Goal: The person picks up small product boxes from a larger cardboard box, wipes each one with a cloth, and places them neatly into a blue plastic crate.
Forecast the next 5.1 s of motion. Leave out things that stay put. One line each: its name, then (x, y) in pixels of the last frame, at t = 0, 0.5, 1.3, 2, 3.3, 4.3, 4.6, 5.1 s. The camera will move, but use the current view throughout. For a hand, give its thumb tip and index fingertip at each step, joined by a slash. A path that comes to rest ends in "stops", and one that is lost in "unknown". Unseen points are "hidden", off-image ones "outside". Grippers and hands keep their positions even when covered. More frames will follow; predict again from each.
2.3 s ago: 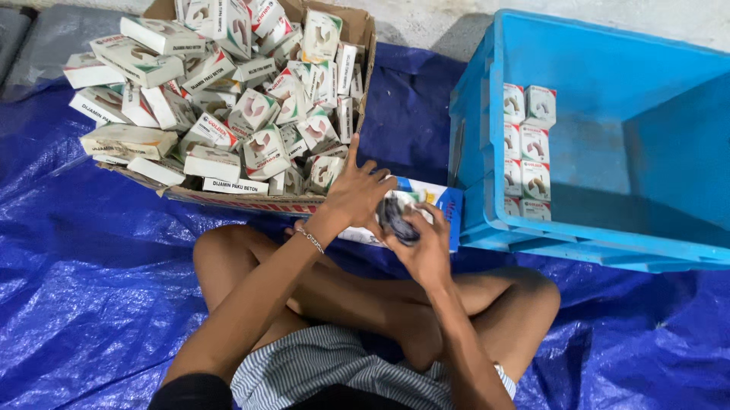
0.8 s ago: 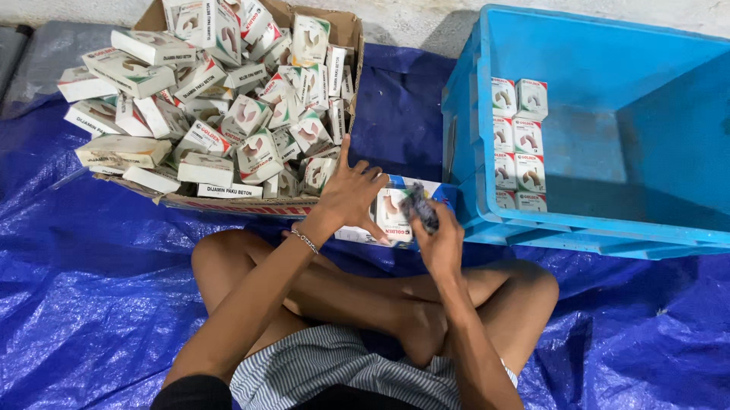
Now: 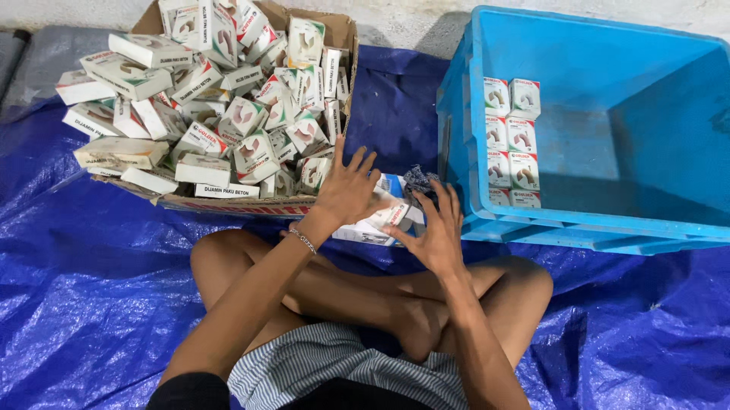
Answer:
small white Golden product box: (389, 214) (381, 222) (383, 217) (462, 162) (511, 134) (502, 140) (498, 143) (513, 133)
left hand: (396, 203)/(376, 175) (385, 205)/(360, 190) (372, 246)/(380, 189) (444, 194)/(453, 126) (491, 123)/(494, 104) (496, 130)/(487, 117) (495, 139)/(485, 126) (505, 135)/(502, 122)
right hand: (386, 228)/(416, 194) (377, 242)/(405, 212) (383, 250)/(392, 185) (477, 199)/(481, 119) (514, 145)/(518, 86) (505, 152)/(507, 114) (501, 156)/(498, 133) (504, 147)/(512, 129)

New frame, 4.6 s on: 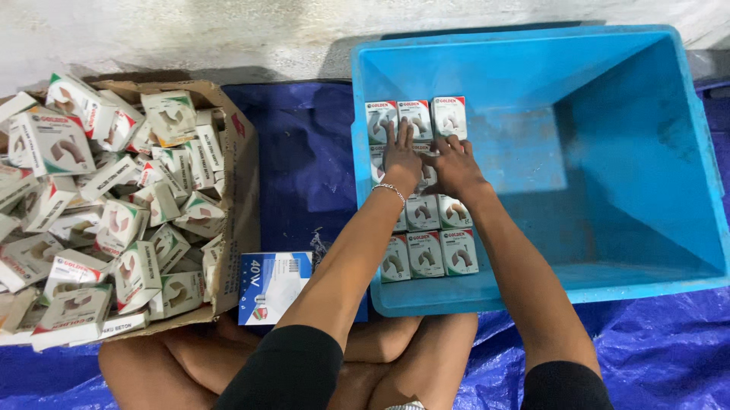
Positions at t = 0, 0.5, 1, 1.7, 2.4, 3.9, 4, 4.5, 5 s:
dark blue-grey cloth: (314, 277) (314, 277) (314, 277) (314, 277) (314, 277) (314, 277) (319, 271) (285, 282) (281, 315)
small white Golden product box: (430, 167) (433, 171) (446, 173) stops
small white Golden product box: (214, 261) (214, 261) (214, 261) (200, 256) (183, 250) (289, 280) stops
left hand: (421, 171)/(411, 153) (417, 185)/(415, 166) (322, 221)/(319, 206) (206, 287)/(203, 256) (199, 289)/(170, 265) (280, 301)/(272, 253) (274, 297)/(274, 260) (288, 310)/(282, 256) (284, 315)/(279, 258)
right hand: (427, 192)/(422, 165) (414, 205)/(424, 178) (303, 251)/(311, 228) (228, 282)/(236, 273) (193, 286)/(191, 240) (311, 284)/(307, 251) (321, 288)/(317, 257) (290, 283)/(287, 266) (281, 319)/(281, 312)

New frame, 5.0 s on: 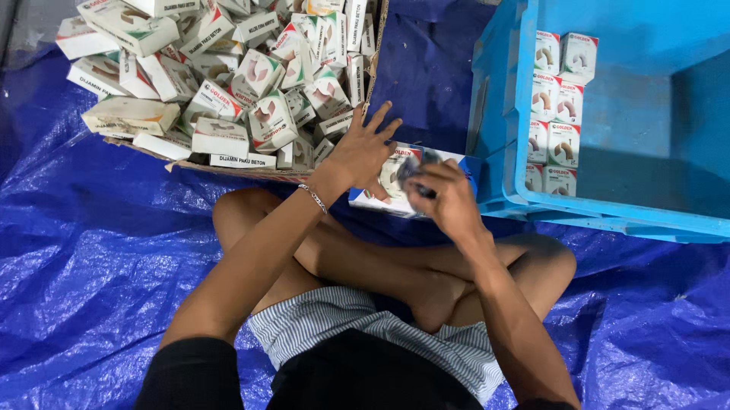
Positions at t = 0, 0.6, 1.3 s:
dark blue-grey cloth: (419, 175) (423, 167) (414, 157)
right hand: (404, 189)/(406, 182) (406, 182)/(411, 173) (401, 165)/(407, 158)

